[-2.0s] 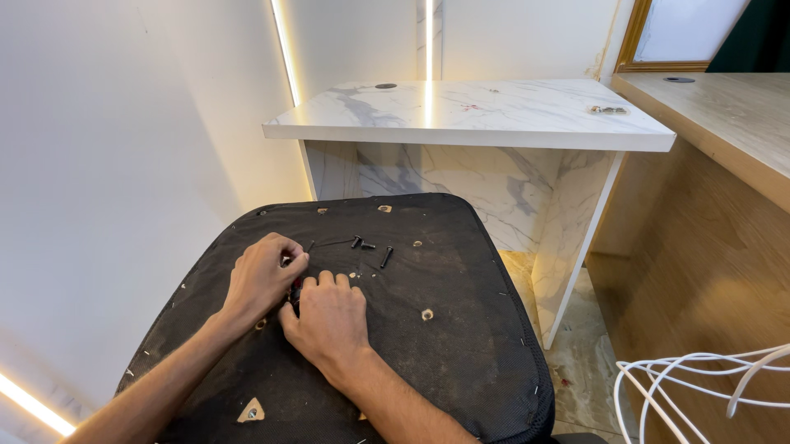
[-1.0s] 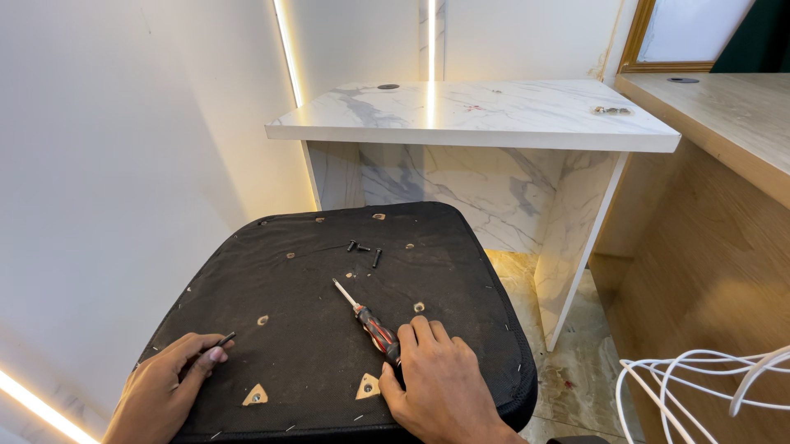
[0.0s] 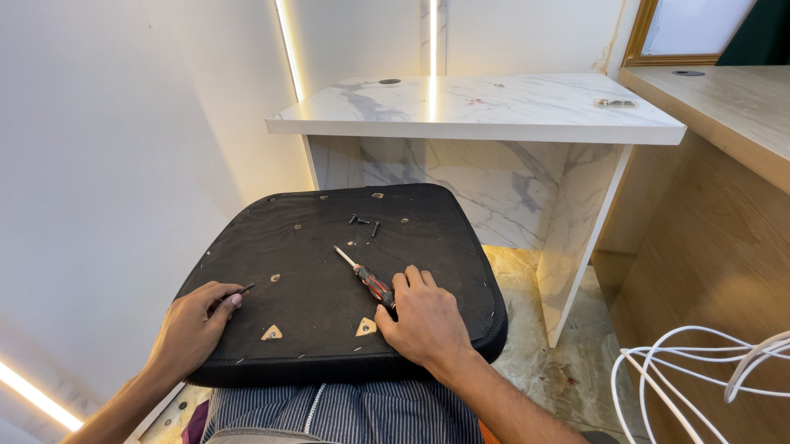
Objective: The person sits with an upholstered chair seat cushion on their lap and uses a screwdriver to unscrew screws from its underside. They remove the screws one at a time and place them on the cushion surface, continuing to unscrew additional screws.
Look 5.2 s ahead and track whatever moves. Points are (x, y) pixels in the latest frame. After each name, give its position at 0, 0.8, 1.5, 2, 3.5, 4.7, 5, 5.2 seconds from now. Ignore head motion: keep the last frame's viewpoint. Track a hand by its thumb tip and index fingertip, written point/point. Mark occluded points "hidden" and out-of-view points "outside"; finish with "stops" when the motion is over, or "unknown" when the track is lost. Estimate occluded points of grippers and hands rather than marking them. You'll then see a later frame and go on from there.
red and black screwdriver: (369, 279) (379, 264) (430, 245) (416, 239) (423, 254) (419, 248) (425, 243) (433, 236)
black screw: (246, 289) (353, 313) (350, 289) (362, 286) (368, 316) stops
left hand: (238, 298)/(242, 292) (347, 317)/(351, 307) (349, 297)/(360, 278) (362, 294)/(369, 278) (366, 320)/(375, 308) (368, 323)/(371, 314) stops
right hand: (379, 308)/(401, 299) (394, 272)/(411, 273) (425, 201)/(427, 194) (409, 246)/(408, 242) (405, 258)/(412, 249) (391, 279)/(398, 266) (398, 266)/(395, 274) (404, 256)/(396, 266)

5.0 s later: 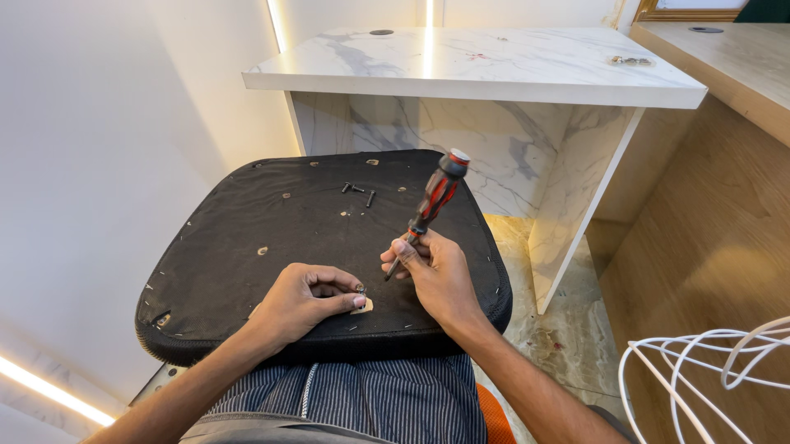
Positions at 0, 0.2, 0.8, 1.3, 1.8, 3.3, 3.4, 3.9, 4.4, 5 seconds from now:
red and black screwdriver: (423, 218) (432, 211) (389, 222) (383, 220) (371, 218) (381, 215) (383, 217) (373, 215) (375, 221) (388, 219)
right hand: (394, 242)/(390, 251) (401, 232)/(392, 243) (359, 264)/(363, 260) (356, 264)/(365, 260) (349, 263)/(359, 259) (353, 262)/(365, 257) (353, 261)/(363, 257) (363, 257)/(356, 247) (355, 261)/(366, 258) (359, 253)/(366, 251)

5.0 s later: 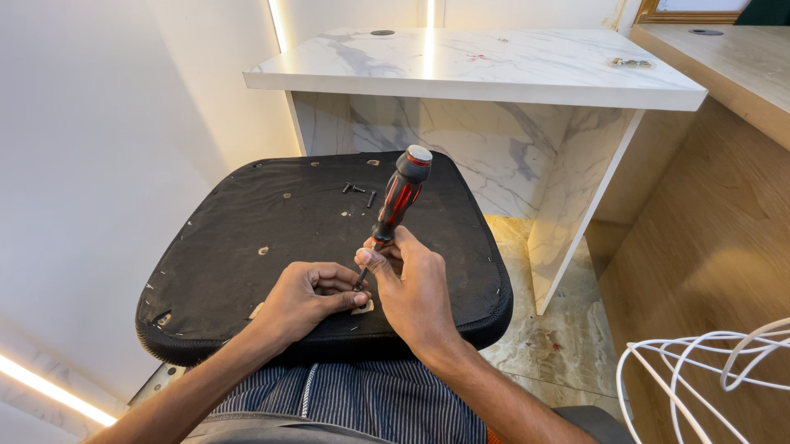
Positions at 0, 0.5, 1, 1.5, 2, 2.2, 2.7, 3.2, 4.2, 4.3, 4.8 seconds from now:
red and black screwdriver: (389, 220) (373, 215) (373, 214) (381, 217) (369, 215) (361, 217) (369, 216) (368, 213) (375, 215) (379, 215) (385, 215)
right hand: (360, 253)/(367, 252) (359, 255)/(362, 244) (358, 258)/(356, 243) (354, 261)/(366, 257) (360, 260)/(357, 249) (352, 262)/(359, 257) (361, 257)/(347, 247) (362, 257)/(353, 251) (359, 259)/(363, 253) (360, 259)/(365, 253) (353, 259)/(374, 257)

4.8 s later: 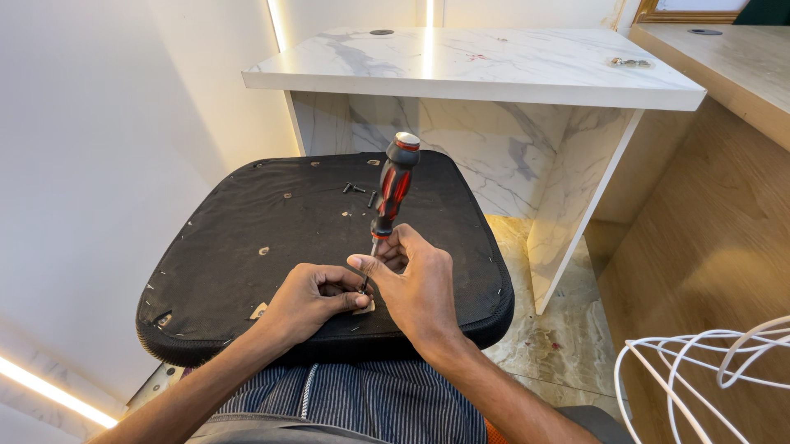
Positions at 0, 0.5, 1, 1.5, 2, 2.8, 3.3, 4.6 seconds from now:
red and black screwdriver: (385, 215) (370, 214) (369, 215) (378, 216) (377, 212) (369, 212) (366, 217) (373, 219)
right hand: (354, 259)/(374, 257) (362, 260)/(360, 250) (356, 261)/(364, 254) (359, 259)/(362, 252) (357, 258)/(364, 251) (359, 257)/(355, 243) (354, 261)/(359, 251) (359, 261)/(358, 252)

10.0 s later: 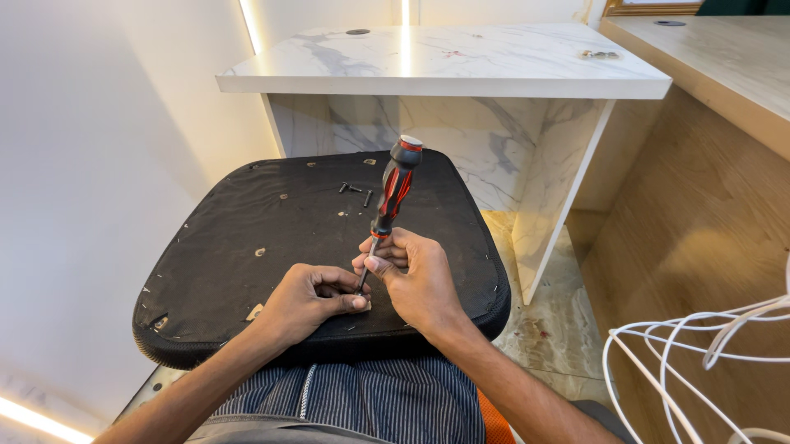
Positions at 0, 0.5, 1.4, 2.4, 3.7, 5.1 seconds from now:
red and black screwdriver: (385, 215) (420, 219) (520, 223) (476, 220) (355, 225) (380, 220)
black screw: (359, 295) (403, 296) (479, 299) (436, 291) (359, 297) (362, 297)
left hand: (363, 303)/(367, 292) (405, 305)/(408, 294) (482, 308)/(483, 299) (441, 303)/(443, 292) (363, 302)/(365, 289) (365, 305)/(367, 296)
right hand: (366, 258)/(365, 248) (405, 263)/(403, 252) (498, 266)/(493, 254) (451, 258)/(444, 255) (350, 266)/(353, 263) (360, 265)/(359, 257)

